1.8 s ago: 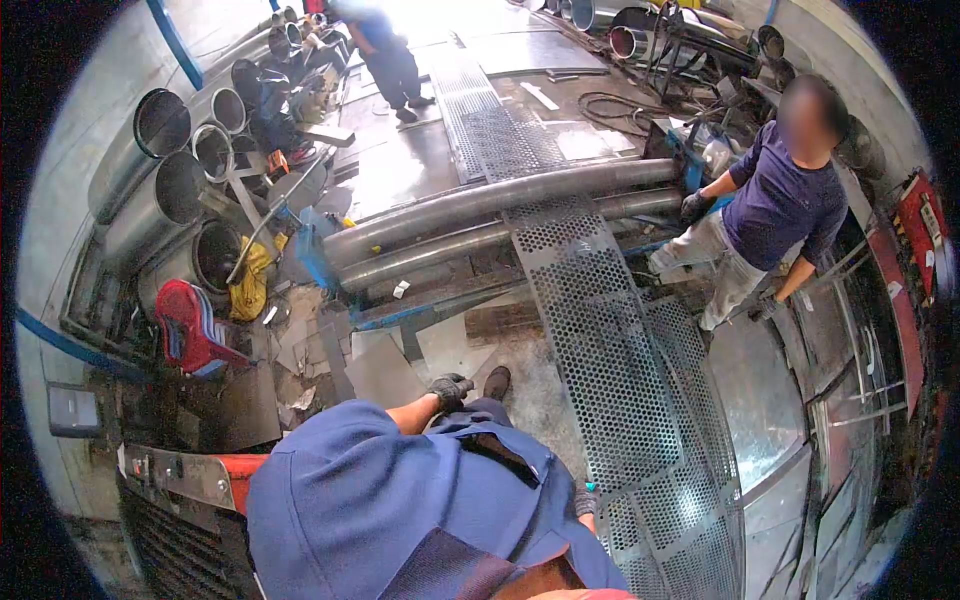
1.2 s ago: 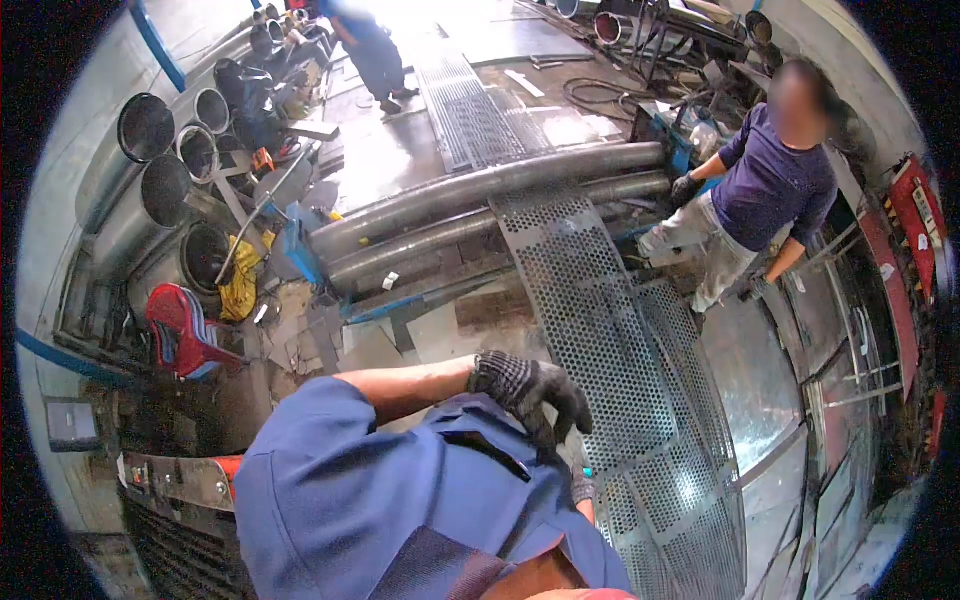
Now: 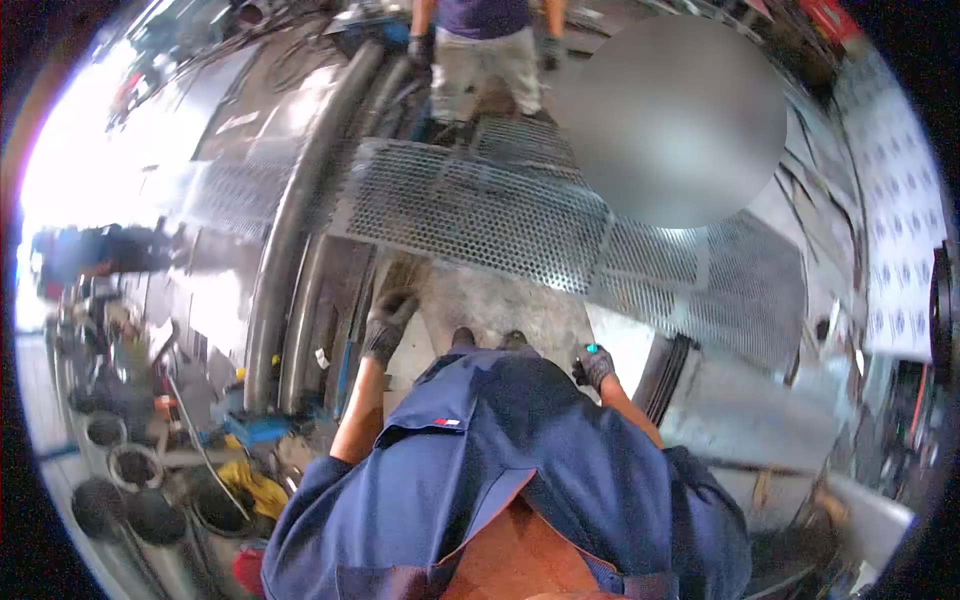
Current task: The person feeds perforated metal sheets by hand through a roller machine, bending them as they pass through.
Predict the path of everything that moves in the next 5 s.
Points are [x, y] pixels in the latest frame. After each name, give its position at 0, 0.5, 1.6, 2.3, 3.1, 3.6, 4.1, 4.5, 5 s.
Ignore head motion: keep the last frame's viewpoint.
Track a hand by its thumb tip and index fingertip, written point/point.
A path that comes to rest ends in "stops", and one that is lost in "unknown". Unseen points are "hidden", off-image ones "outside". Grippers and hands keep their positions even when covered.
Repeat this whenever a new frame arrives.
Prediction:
teal marker pen: [591, 349] [573, 350] [576, 361] [577, 376] [570, 355] [571, 341] [586, 352] [569, 344] [568, 342]
left hand: [416, 305]/[415, 300] [388, 353]/[390, 354] [399, 323]/[401, 329] [401, 336]/[404, 343] [404, 348]/[403, 351] [402, 330]/[404, 335] stops
right hand: [579, 346]/[577, 355] [563, 344]/[562, 349] [563, 360]/[558, 366] [554, 372]/[556, 377] [554, 353]/[556, 356] [557, 337]/[555, 344] [566, 354]/[566, 360] [554, 339]/[555, 349] [549, 334]/[551, 345]

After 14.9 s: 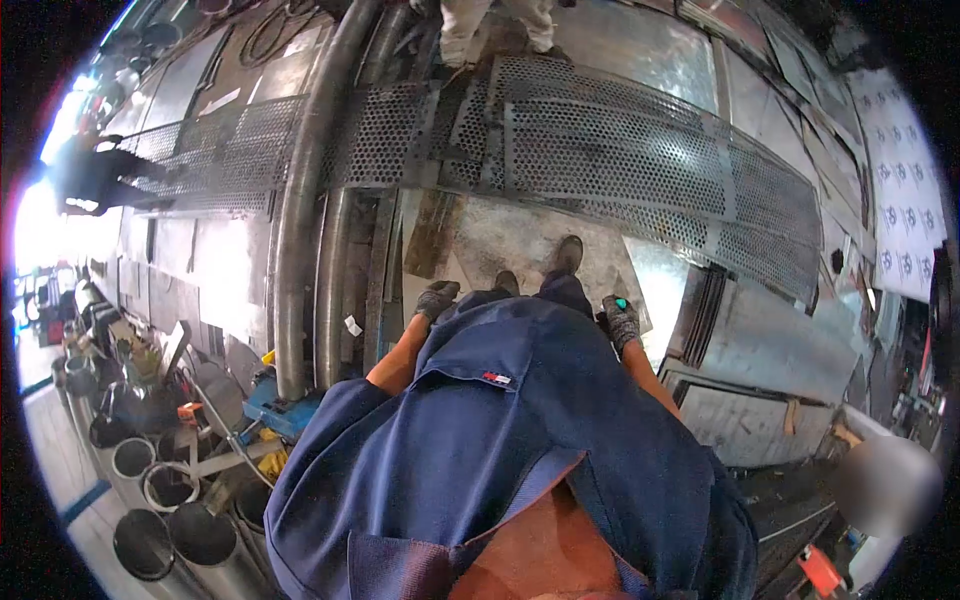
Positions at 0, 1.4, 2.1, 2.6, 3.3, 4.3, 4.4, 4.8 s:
teal marker pen: [619, 303] [691, 224] [630, 213] [637, 197] [669, 198] [641, 176] [635, 186] [693, 190]
long perforated metal sheet: [657, 168] [657, 168] [645, 186] [636, 172] [679, 152] [667, 132] [633, 132] [590, 141]
left hand: [457, 283]/[455, 285] [609, 159]/[600, 163] [574, 232]/[572, 238] [581, 213]/[579, 222] [630, 163]/[635, 167] [570, 156]/[569, 153] [540, 164]/[539, 161] [525, 136]/[533, 139]
right hand: [608, 296]/[606, 302] [682, 220]/[679, 224] [631, 204]/[625, 205] [642, 189]/[636, 191] [669, 187]/[667, 192] [644, 170]/[645, 172] [636, 183]/[636, 184] [691, 184]/[689, 183]

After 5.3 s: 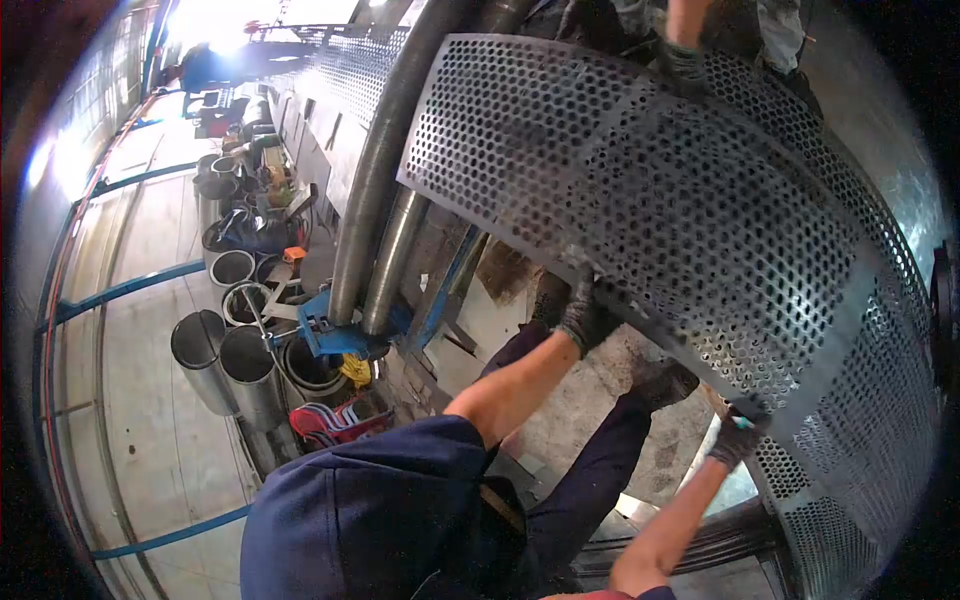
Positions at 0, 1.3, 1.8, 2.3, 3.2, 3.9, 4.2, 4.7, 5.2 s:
teal marker pen: [741, 421] [714, 502] [716, 513] [726, 529] [677, 427] [693, 510] [557, 468] [417, 242] [342, 242]
long perforated metal sheet: [750, 270] [728, 307] [731, 318] [729, 302] [731, 283] [710, 229] stops
left hand: [583, 260]/[612, 263] [554, 265]/[575, 273] [550, 267]/[573, 277] [527, 260]/[555, 269] [473, 336]/[479, 337] [370, 380]/[391, 385] [334, 380]/[352, 383] [370, 399]/[386, 405] [278, 286]/[290, 287]
right hand: [765, 414]/[761, 404] [730, 492]/[729, 486] [731, 505]/[731, 498] [745, 515]/[745, 507] [671, 406]/[668, 399] [680, 485]/[667, 487] [526, 457]/[562, 463] [402, 249]/[431, 265] [319, 205]/[362, 228]

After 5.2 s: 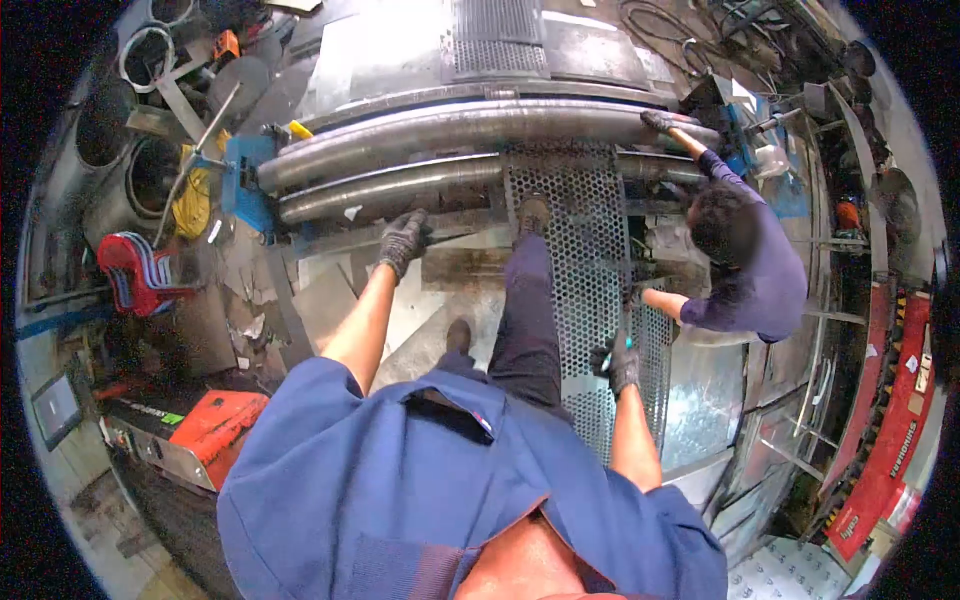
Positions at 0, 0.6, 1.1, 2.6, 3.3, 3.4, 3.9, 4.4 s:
teal marker pen: [618, 351] [566, 431] [554, 419] [587, 351] [591, 348] [590, 350] [593, 345] [527, 365]
left hand: [423, 212]/[425, 220] [496, 350]/[498, 346] [556, 443]/[567, 426] [479, 378]/[467, 379] [494, 371]/[482, 373] [474, 373]/[462, 374] [478, 367]/[470, 369] [499, 363]/[490, 365]
right hand: [624, 325]/[610, 337] [591, 419]/[573, 420] [569, 410]/[555, 404] [585, 343]/[585, 348] [592, 341]/[590, 345] [589, 341]/[588, 345] [593, 336]/[590, 342] [523, 361]/[522, 364]

